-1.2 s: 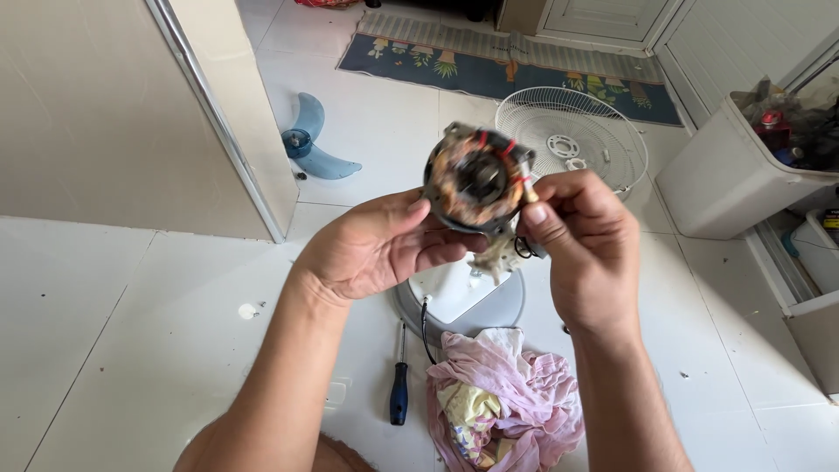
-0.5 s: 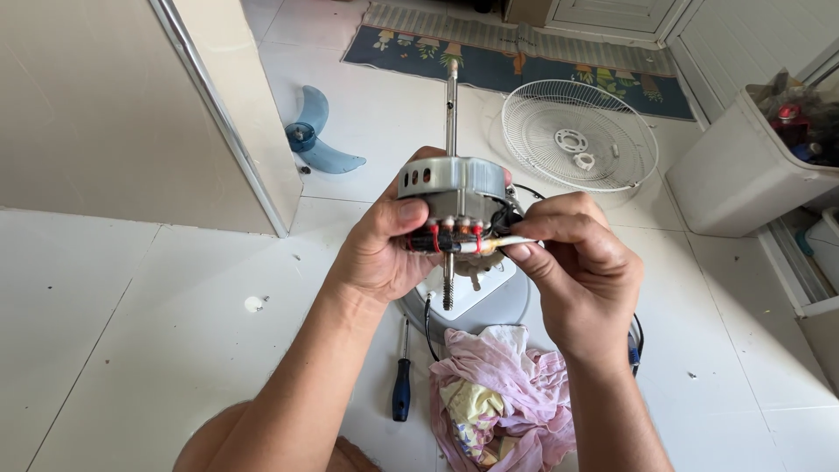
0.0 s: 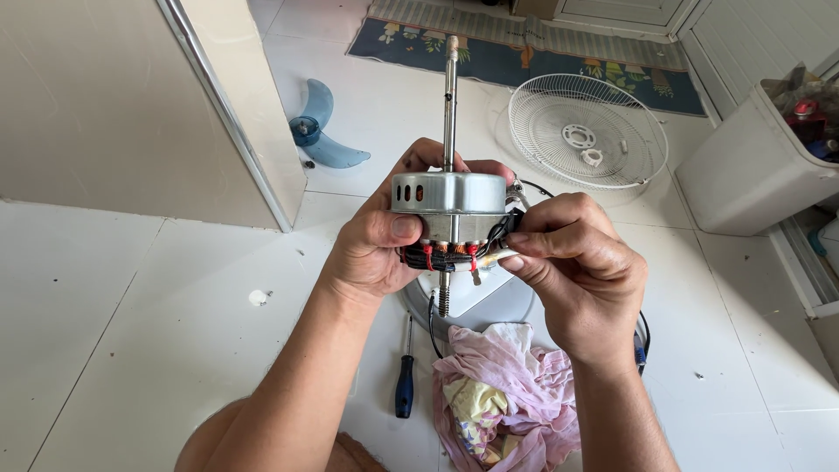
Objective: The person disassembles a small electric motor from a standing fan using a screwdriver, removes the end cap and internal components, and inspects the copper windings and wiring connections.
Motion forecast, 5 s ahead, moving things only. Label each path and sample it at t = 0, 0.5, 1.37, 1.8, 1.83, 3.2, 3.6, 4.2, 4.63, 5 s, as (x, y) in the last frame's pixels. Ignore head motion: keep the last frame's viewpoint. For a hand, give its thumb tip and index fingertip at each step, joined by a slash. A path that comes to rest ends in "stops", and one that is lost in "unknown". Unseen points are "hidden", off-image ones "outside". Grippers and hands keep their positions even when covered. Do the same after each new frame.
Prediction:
metal fan motor with shaft and copper windings: (448, 216) (450, 206) (463, 198) (466, 198) (465, 198) (463, 206) (463, 200) (467, 196) stops
left hand: (411, 229)/(453, 170) (417, 211)/(452, 164) (444, 192)/(463, 168) (445, 194)/(465, 172) (445, 195)/(466, 172) (440, 215)/(467, 164) (421, 197)/(481, 170) (419, 183)/(495, 175) (420, 169)/(495, 169) (420, 174)/(485, 164)
right hand: (502, 259)/(517, 253) (490, 259)/(501, 243) (507, 226)/(512, 221) (510, 230)/(511, 219) (513, 231)/(512, 220) (517, 244)/(516, 235) (521, 245)/(525, 231) (528, 237)/(530, 225) (531, 232)/(532, 218) (629, 205)/(619, 190)

